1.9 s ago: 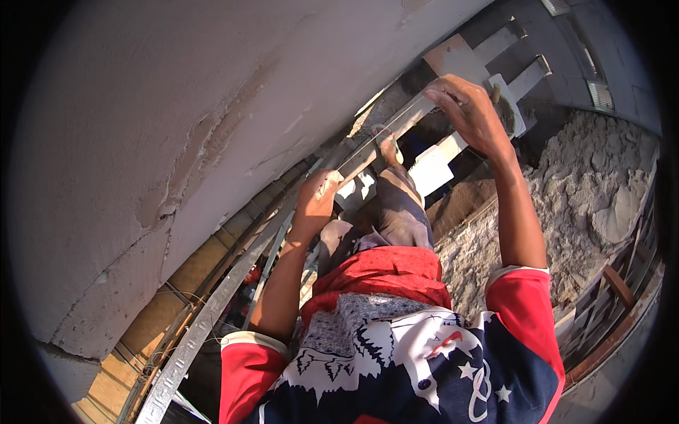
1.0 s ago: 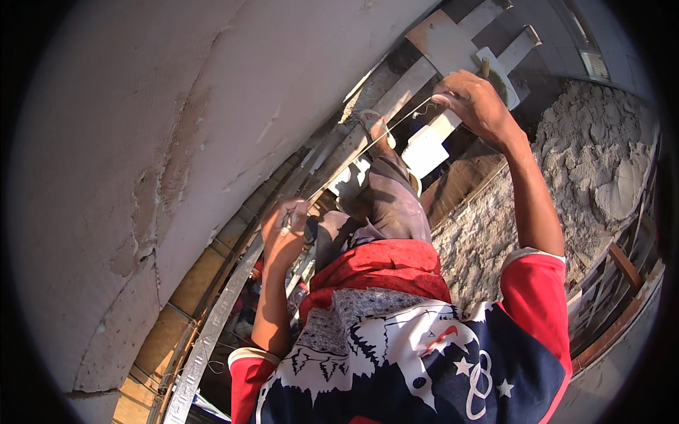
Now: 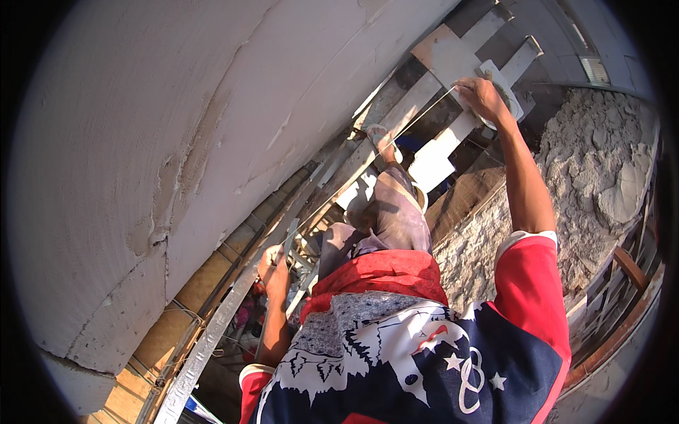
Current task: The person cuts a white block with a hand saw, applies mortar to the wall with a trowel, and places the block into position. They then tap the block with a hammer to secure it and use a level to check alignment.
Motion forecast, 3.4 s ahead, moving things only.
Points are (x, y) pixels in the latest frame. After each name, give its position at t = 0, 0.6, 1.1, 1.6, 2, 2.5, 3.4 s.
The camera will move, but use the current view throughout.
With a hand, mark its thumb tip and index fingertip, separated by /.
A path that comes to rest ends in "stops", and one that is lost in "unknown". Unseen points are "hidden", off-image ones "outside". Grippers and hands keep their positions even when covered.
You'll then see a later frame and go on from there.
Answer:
short piece of thin string: (371, 161) (352, 149) (336, 145) (336, 134) hidden hidden hidden
left hand: (280, 248)/(281, 249) (345, 145)/(350, 144) (321, 128)/(325, 126) (320, 130)/(322, 123) (317, 144)/(318, 139) (359, 108)/(359, 106) (390, 75)/(386, 71)
right hand: (458, 89)/(457, 86) (357, 153)/(352, 153) (341, 150)/(344, 148) (356, 135)/(356, 125) (568, 185)/(582, 183) (595, 248)/(595, 263) (584, 262)/(583, 273)

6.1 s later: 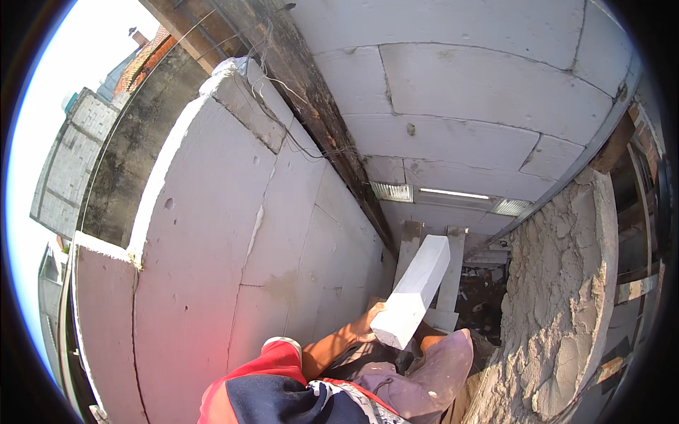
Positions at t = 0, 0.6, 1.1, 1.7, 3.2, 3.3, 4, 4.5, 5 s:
white concrete block: (413, 290) (417, 295) (420, 299) (416, 315) (367, 341) (369, 344) (411, 318) (405, 294) hidden
mortar bucket with trowel: (435, 346) (435, 346) (435, 346) (435, 346) (456, 284) stops
left hand: (383, 303)/(403, 309) (363, 308)/(388, 312) (368, 308)/(395, 310) (364, 321)/(385, 327) (338, 359)/(355, 363) (340, 361)/(361, 364) (378, 352)/(395, 354) (376, 356)/(377, 319) (283, 398)/(172, 287)

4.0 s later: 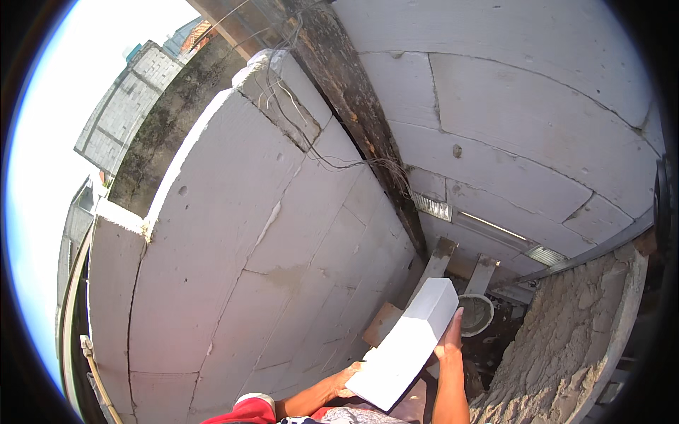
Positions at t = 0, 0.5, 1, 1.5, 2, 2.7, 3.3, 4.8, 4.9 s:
white concrete block: (406, 341) (397, 324) (131, 237) (55, 120) (118, 112) (152, 106) (150, 110) (165, 119) (166, 120)
long taut guide string: hidden (182, 105) (182, 105) (182, 105) (187, 120) (158, 139) (140, 135) (156, 108) (171, 101)
left hand: (363, 363)/(379, 370) (347, 374)/(368, 337) (210, 397)/(160, 279) unknown
right hand: (462, 309)/(440, 304) (443, 285)/(439, 248) unknown

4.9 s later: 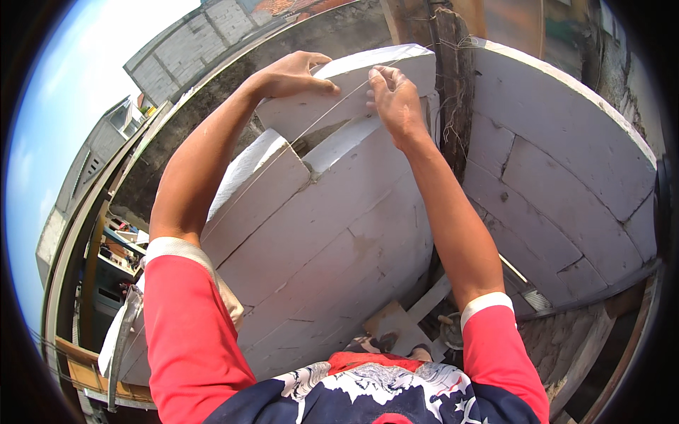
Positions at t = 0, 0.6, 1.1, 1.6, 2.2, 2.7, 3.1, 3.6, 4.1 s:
white concrete block: (345, 92) (358, 98) (374, 95) (403, 95) (514, 155) (535, 233) (523, 260) (494, 278) (465, 284)
long taut guide string: (363, 84) (342, 100) (342, 100) (337, 94) (395, 99) stops
left hand: (332, 92)/(333, 69) (334, 104)/(337, 75) (350, 105)/(355, 72) (357, 81)/(365, 67) (337, 131)/(363, 103) (386, 128)/(394, 82) (542, 274)/(553, 167) (496, 294)/(512, 229) (465, 297)/(471, 245)
right hand: (373, 73)/(379, 70) (418, 86)/(426, 97) (430, 82)/(447, 90) (490, 81)/(477, 77) (609, 171)/(592, 142) (613, 260)/(604, 226) (568, 284)/(561, 239) (503, 292)/(511, 239) (462, 297)/(493, 239)

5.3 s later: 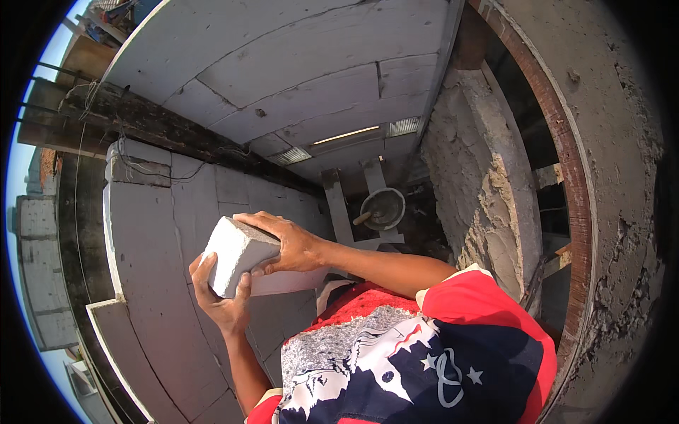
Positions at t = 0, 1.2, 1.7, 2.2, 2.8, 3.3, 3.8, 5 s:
white concrete block: (260, 260) (325, 216) (323, 212) (308, 212) (318, 219) (321, 226) (308, 212) (320, 228)
left hand: (246, 276)/(214, 255) (308, 194)/(297, 176) (304, 191)/(293, 173) (289, 201)/(273, 182) (289, 174)/(278, 169) (297, 168)/(285, 167) (304, 184)/(276, 182) (319, 237)/(295, 222)
right hand: (258, 282)/(237, 218) (386, 290)/(396, 288) (374, 295)/(380, 296) (359, 308)/(364, 303) (350, 206)/(330, 217) (327, 243)/(344, 217) (317, 251)/(329, 221) (435, 247)/(431, 238)

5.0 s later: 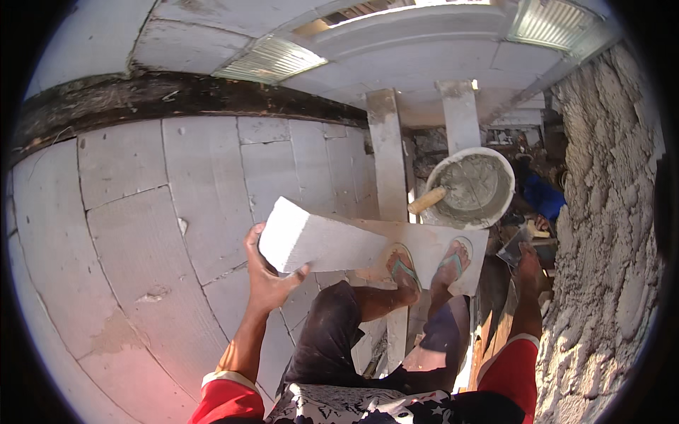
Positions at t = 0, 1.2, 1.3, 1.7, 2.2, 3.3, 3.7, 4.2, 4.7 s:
white concrete block: (318, 242) (168, 259) (183, 251) (314, 169) (352, 171) (350, 167) (344, 171) stops
hand saw with yellow handle: (512, 252) (474, 346) (469, 339) (460, 272) (368, 193) (365, 236) (358, 232) (351, 221) (353, 220)
left hand: (311, 268)/(266, 224) (172, 287)/(134, 220) (183, 278)/(147, 212) (313, 184)/(286, 151) (354, 182)/(327, 151) (331, 158)/(330, 161) (326, 164)/(327, 168) stops
right hand: (522, 260)/(521, 244) (505, 329)/(499, 294) (493, 335)/(489, 304) (423, 382)/(433, 362) (430, 298)/(427, 259) (402, 304)/(406, 275) (401, 300)/(401, 273) (391, 285)/(391, 260) (392, 282)/(393, 256)

